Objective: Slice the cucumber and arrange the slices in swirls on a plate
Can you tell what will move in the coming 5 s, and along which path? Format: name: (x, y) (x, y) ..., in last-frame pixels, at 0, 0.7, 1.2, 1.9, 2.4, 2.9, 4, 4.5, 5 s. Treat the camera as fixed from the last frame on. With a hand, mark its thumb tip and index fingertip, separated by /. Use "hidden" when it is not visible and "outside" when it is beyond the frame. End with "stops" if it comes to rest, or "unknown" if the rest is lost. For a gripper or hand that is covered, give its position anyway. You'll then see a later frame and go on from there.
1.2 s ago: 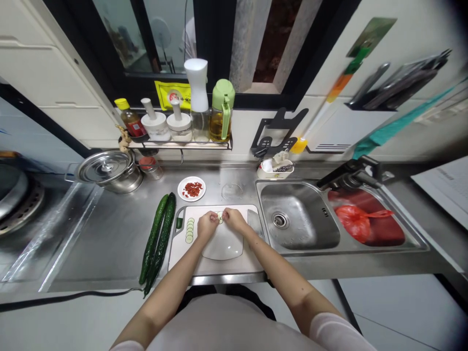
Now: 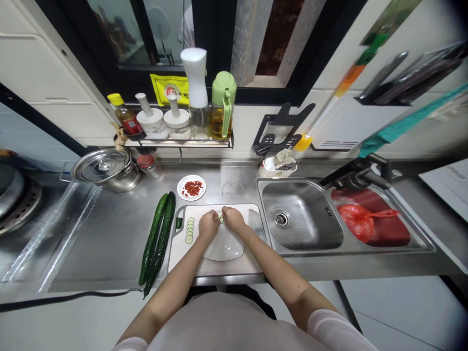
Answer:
left hand: (215, 220)/(218, 218) (218, 217)/(217, 216) (217, 217)/(217, 218) (218, 217)/(216, 218) (216, 217)/(216, 218) (203, 220)/(203, 217) (180, 248)/(180, 243) (185, 245)/(183, 242) (186, 242)/(185, 242)
right hand: (225, 213)/(224, 213) (225, 214)/(223, 213) (225, 214)/(224, 212) (224, 214)/(225, 213) (228, 212)/(228, 213) (230, 224)/(231, 227) (237, 249)/(237, 252) stops

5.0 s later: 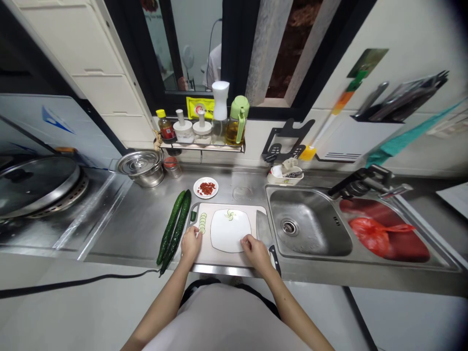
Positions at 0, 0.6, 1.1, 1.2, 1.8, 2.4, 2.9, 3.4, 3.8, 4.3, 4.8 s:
thin cucumber slice: (201, 231) (216, 226) (223, 225) (224, 227) (225, 229) (225, 229) (230, 231) (240, 236) (244, 232) stops
left hand: (200, 232)/(198, 233) (215, 224)/(211, 222) (222, 226)/(220, 224) (222, 227)/(221, 225) (220, 227)/(223, 227) (223, 227)/(223, 225) (229, 232)/(226, 224) (239, 237)/(239, 229) (240, 233)/(243, 226) (240, 230)/(244, 225) (242, 228)/(244, 226)
right hand: (243, 240)/(243, 245) (232, 229)/(232, 230) (225, 225)/(225, 227) (225, 225)/(225, 228) (226, 226)/(226, 228) (229, 230)/(228, 232) (232, 234)/(234, 238) (243, 238)/(244, 242) (247, 235)/(247, 238) stops

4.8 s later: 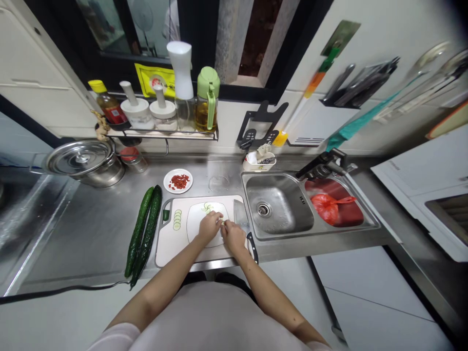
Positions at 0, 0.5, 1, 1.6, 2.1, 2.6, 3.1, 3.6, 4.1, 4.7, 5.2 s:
thin cucumber slice: (176, 227) (176, 227) (176, 227) (176, 227) (176, 227) (176, 227) (176, 227) (176, 227) (176, 227) (178, 219) (197, 200)
left hand: (220, 219)/(222, 217) (220, 218)/(221, 217) (220, 218)/(221, 217) (220, 218)/(221, 217) (220, 218)/(221, 217) (220, 218)/(221, 217) (220, 218)/(221, 216) (196, 227)/(196, 226) (174, 228)/(171, 226) (180, 219)/(179, 220) (199, 199)/(194, 191)
right hand: (223, 225)/(225, 225) (224, 225)/(223, 223) (225, 224)/(223, 222) (225, 225)/(223, 221) (225, 225)/(223, 221) (229, 223)/(228, 218) (231, 224)/(230, 220) (233, 220)/(232, 218) (231, 220)/(229, 217) (229, 219)/(227, 217) (199, 199)/(200, 202)

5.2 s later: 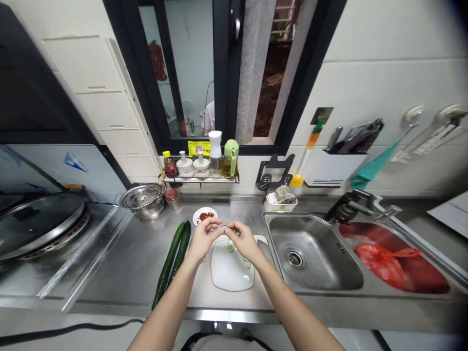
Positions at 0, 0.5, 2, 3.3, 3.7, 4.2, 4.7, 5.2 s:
thin cucumber slice: (223, 228) (227, 231) (226, 237) (236, 250) (243, 257) stops
left hand: (225, 227)/(221, 222) (226, 229)/(224, 228) (227, 238)/(224, 225) (233, 252)/(232, 249) (239, 260)/(239, 258) stops
right hand: (225, 228)/(225, 231) (228, 226)/(230, 233) (227, 237)/(229, 240) (241, 250)/(239, 250) (248, 255)/(245, 255) stops

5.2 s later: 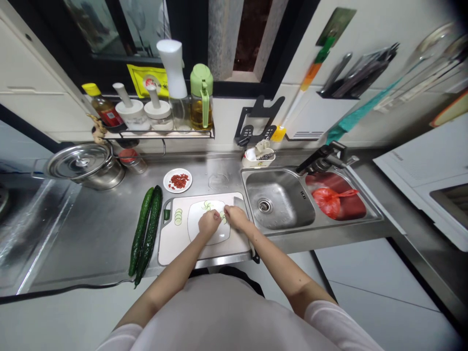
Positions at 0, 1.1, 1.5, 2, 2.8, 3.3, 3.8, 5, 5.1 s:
left hand: (219, 218)/(219, 218) (221, 216)/(219, 218) (222, 216)/(219, 217) (222, 216)/(218, 217) (221, 217)/(219, 218) (215, 219)/(213, 221) (172, 227)/(172, 227) (173, 223)/(177, 217) (174, 223)/(177, 217)
right hand: (227, 214)/(225, 213) (229, 214)/(229, 212) (229, 214)/(229, 212) (228, 216)/(229, 215) (229, 215)/(231, 214) (234, 211)/(234, 212) (234, 211)/(235, 213) (226, 218)/(228, 219) (226, 218)/(228, 219)

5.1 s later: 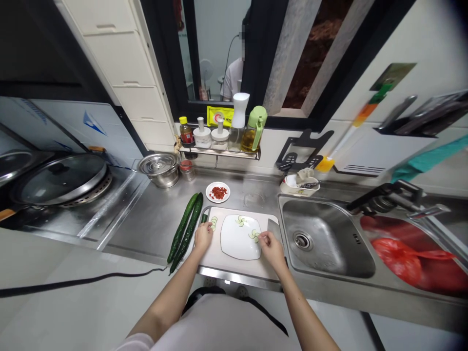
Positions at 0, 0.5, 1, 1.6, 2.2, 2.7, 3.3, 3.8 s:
thin cucumber slice: (213, 227) (212, 225) (227, 226) (237, 223) (240, 220) (240, 221) (243, 220) (243, 223)
left hand: (208, 229)/(212, 225) (212, 228)/(213, 223) (226, 230)/(224, 219) (230, 216)/(230, 228) (242, 220)/(236, 224) (242, 220)/(238, 218) (244, 220)/(237, 209) (243, 222)/(238, 211)
right hand: (260, 236)/(261, 238) (256, 237)/(257, 240) (231, 229)/(228, 225) (239, 221)/(240, 224) (244, 221)/(243, 223) (242, 221)/(243, 225) (245, 221)/(245, 227) (245, 225)/(245, 229)

